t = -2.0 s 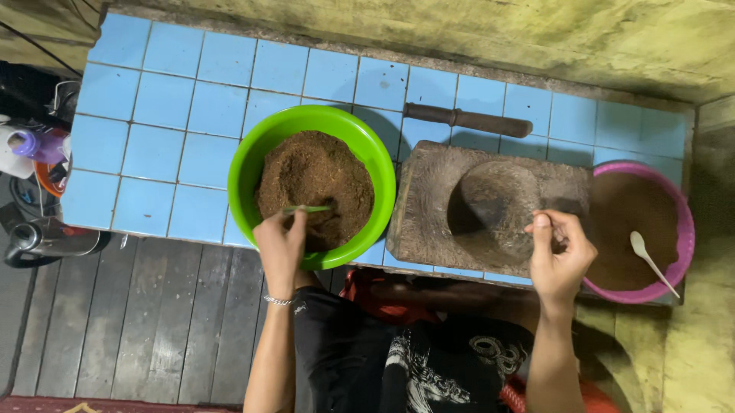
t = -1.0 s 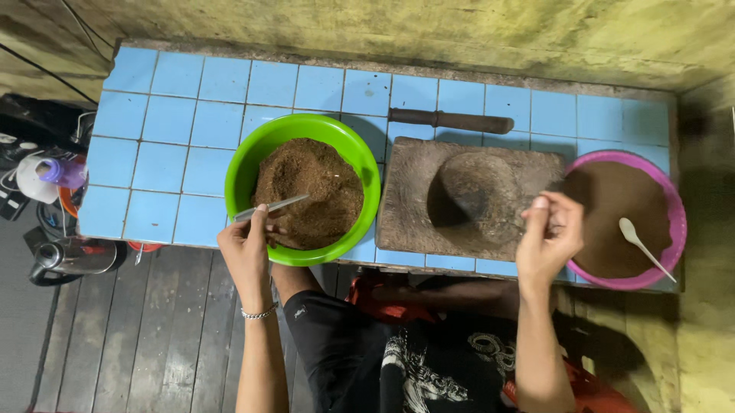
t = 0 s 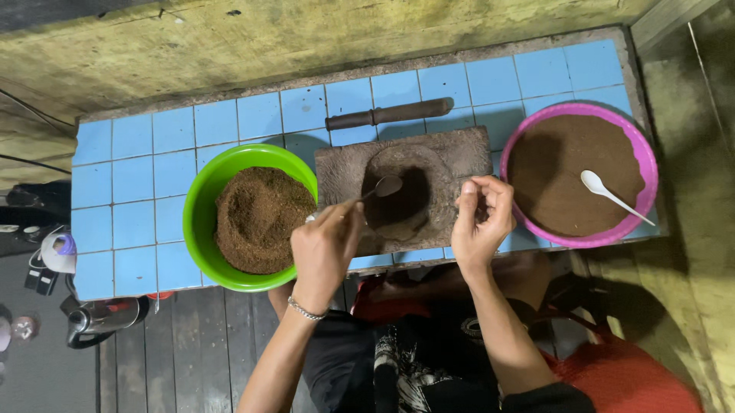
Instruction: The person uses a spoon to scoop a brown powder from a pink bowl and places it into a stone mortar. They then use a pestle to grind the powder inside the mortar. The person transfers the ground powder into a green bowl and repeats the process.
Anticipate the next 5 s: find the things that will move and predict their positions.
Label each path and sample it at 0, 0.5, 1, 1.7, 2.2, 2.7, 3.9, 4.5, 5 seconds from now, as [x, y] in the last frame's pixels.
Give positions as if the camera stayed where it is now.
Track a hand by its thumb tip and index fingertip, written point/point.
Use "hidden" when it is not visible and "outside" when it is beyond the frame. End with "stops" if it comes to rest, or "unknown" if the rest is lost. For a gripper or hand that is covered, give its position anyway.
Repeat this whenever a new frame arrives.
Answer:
metal spoon: [365, 197] [217, 234] [222, 265] [239, 247] [239, 243] [211, 234] [217, 261] [229, 250] [229, 258]
left hand: [360, 207]/[364, 204] [192, 247]/[217, 262] [197, 271]/[212, 288] [213, 255]/[232, 267] [218, 250]/[238, 256] [197, 246]/[202, 247] [203, 264]/[215, 284] [218, 248]/[237, 265] [224, 260]/[233, 269]
right hand: [473, 183]/[474, 180] [470, 183]/[472, 179] [461, 179]/[458, 177] [455, 178]/[449, 177] [457, 179]/[451, 178] [456, 180]/[449, 180] [298, 233]/[301, 224] [277, 241]/[278, 230] [274, 238]/[276, 229]

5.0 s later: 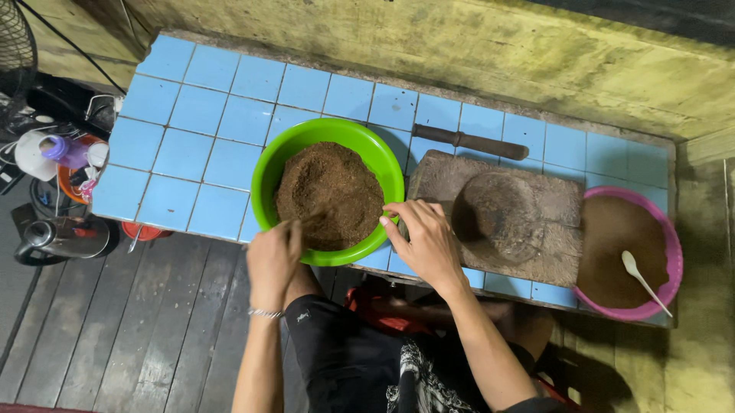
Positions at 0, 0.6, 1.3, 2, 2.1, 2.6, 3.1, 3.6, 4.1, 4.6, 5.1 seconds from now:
metal spoon: [301, 223] [293, 207] [297, 189] [281, 178] [289, 189] [289, 168] [292, 158] [278, 194] [296, 205] [290, 225] [292, 214]
left hand: [299, 223]/[297, 235] [292, 200]/[287, 221] [284, 187]/[298, 205] [282, 185]/[278, 193] [287, 199]/[286, 204] [283, 167]/[287, 160] [288, 165]/[291, 156] [267, 201]/[269, 200] [293, 202]/[295, 220] [284, 226]/[276, 248] [284, 209]/[283, 230]

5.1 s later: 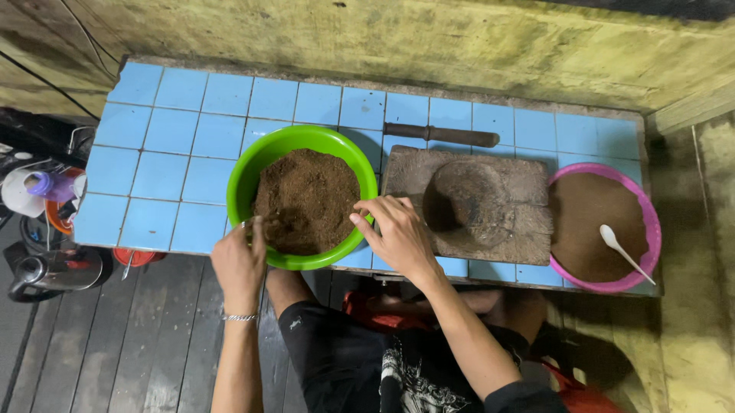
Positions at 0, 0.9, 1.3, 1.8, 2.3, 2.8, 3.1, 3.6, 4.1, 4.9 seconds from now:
metal spoon: [266, 223] [284, 218] [281, 215] [302, 208] [295, 220] [297, 208] [288, 204] [281, 205] [271, 197] [277, 189]
left hand: [257, 218]/[259, 238] [280, 215]/[280, 212] [266, 214]/[270, 203] [299, 212]/[306, 204] [290, 231]/[297, 224] [299, 207]/[309, 203] [269, 206]/[277, 200] [265, 208]/[271, 202] [250, 205]/[256, 195] [273, 193]/[278, 189]
right hand: [352, 216]/[353, 210] [421, 213]/[422, 203] [435, 203]/[437, 200] stops

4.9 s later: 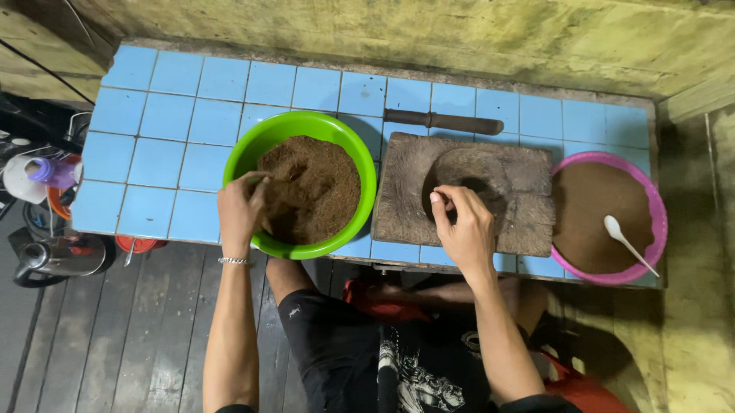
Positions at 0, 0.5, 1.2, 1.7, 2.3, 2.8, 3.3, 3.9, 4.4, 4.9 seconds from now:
metal spoon: [273, 178] [278, 188] [278, 191] [366, 178] [440, 183] [274, 181] [309, 170] [294, 174] [339, 176] [449, 185]
left hand: [269, 182]/[274, 178] [262, 187]/[270, 181] [248, 193]/[255, 186] [346, 175]/[351, 165] [420, 197]/[433, 184] [260, 186]/[263, 178] [299, 167]/[306, 166] [272, 174]/[280, 168] [322, 175]/[325, 165] [436, 201]/[451, 185]
right hand: [434, 194]/[436, 194] [434, 196]/[436, 194] [498, 190]/[500, 185] [544, 193]/[550, 187] [552, 197]/[544, 199] [540, 193]/[533, 200] [531, 189]/[527, 196] [531, 189]/[527, 195] [535, 191]/[535, 194] [540, 195]/[537, 198]

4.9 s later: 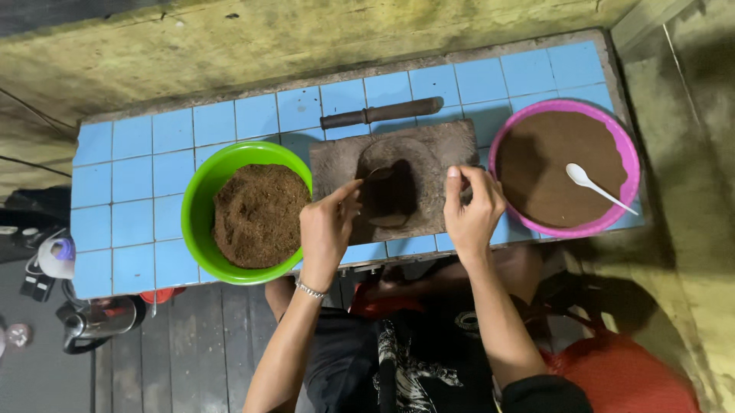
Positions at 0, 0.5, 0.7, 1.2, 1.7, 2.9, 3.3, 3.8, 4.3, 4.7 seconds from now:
metal spoon: [363, 182] [290, 195] [265, 207] [237, 226] [240, 224] [348, 192] [363, 199] [372, 196] [378, 197] [373, 201]
left hand: [355, 200]/[364, 182] [264, 208]/[269, 198] [243, 220]/[246, 213] [214, 235]/[220, 230] [224, 229]/[228, 224] [345, 195]/[347, 185] [377, 194]/[360, 182] [378, 189]/[363, 184] [378, 187]/[366, 184] [368, 187]/[365, 188]
right hand: [453, 169]/[453, 172] [455, 168]/[454, 174] [454, 168]/[453, 174] [452, 168]/[451, 177] [451, 168]/[451, 176] [454, 166]/[452, 174] [456, 167]/[453, 173] [451, 170]/[449, 177] [441, 175]/[445, 177] [437, 174]/[443, 180]

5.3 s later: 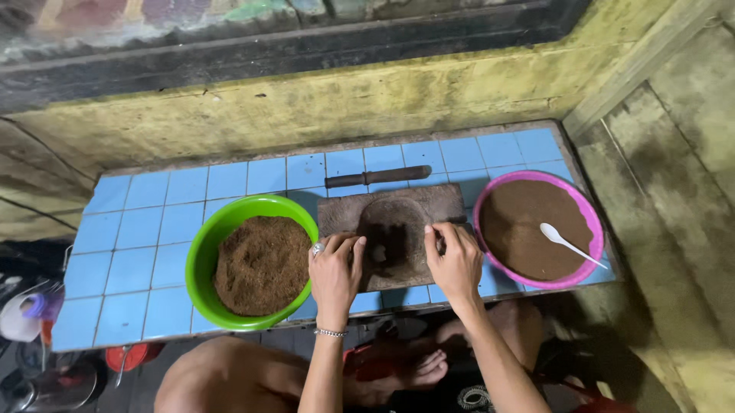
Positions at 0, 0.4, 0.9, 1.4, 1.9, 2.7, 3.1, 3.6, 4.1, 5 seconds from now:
left hand: [365, 241]/[364, 245] [357, 232]/[359, 236] [352, 232]/[354, 238] [352, 234]/[356, 241] [349, 228]/[351, 237] [349, 231]/[353, 238] stops
right hand: [428, 229]/[431, 232] [425, 224]/[430, 226] [425, 222]/[430, 228] [433, 217]/[439, 223] [438, 235]/[457, 212] stops

